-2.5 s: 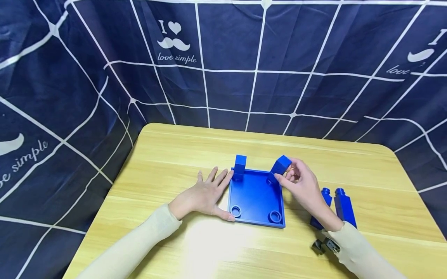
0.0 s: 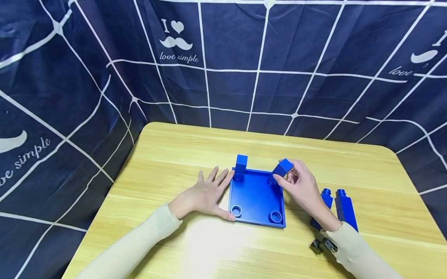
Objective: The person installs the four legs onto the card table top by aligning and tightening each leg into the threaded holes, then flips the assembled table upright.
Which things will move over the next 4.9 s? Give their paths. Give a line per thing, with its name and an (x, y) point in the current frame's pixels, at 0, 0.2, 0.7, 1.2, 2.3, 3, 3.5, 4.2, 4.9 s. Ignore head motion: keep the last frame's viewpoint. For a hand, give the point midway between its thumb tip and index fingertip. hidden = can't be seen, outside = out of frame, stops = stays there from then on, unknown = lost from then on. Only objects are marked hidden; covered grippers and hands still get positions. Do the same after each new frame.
right hand: (286, 171) (285, 176) (288, 179) (285, 173) (287, 179) (289, 181) (288, 179) (295, 175) (330, 187)

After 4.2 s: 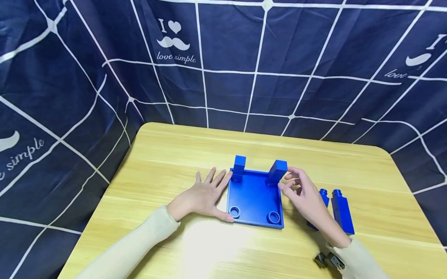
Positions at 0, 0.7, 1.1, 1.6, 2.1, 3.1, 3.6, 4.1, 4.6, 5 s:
blue plastic table leg: (342, 212) (342, 212) (342, 212) (342, 212) (344, 213) (353, 203) (361, 197) (375, 196) (362, 194) (350, 190)
right hand: (291, 176) (326, 188) (342, 199) (355, 210) (351, 219) (367, 215) (381, 207) (398, 199) (377, 193) (364, 190)

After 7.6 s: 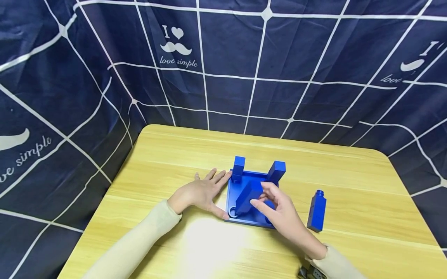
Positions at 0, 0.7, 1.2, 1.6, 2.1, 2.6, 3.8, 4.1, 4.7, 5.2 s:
blue plastic table leg: (247, 196) (240, 200) (237, 204) stops
right hand: (261, 194) (251, 198) (246, 203) (246, 206) (243, 204) (246, 209) (242, 206) (246, 209) (245, 202) (243, 212)

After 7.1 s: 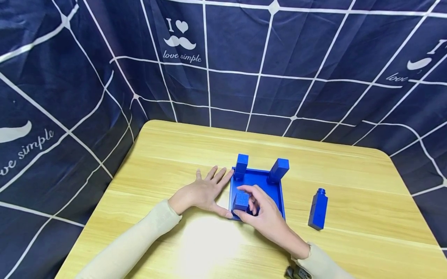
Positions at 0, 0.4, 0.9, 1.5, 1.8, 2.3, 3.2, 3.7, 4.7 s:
blue plastic table leg: (318, 209) (318, 209) (318, 209) (318, 209) (318, 209) (318, 209) (319, 209) (319, 209) (327, 200)
right hand: (242, 201) (242, 201) (246, 205) (259, 205) (277, 204) (315, 202) (334, 207) (327, 213) (347, 213)

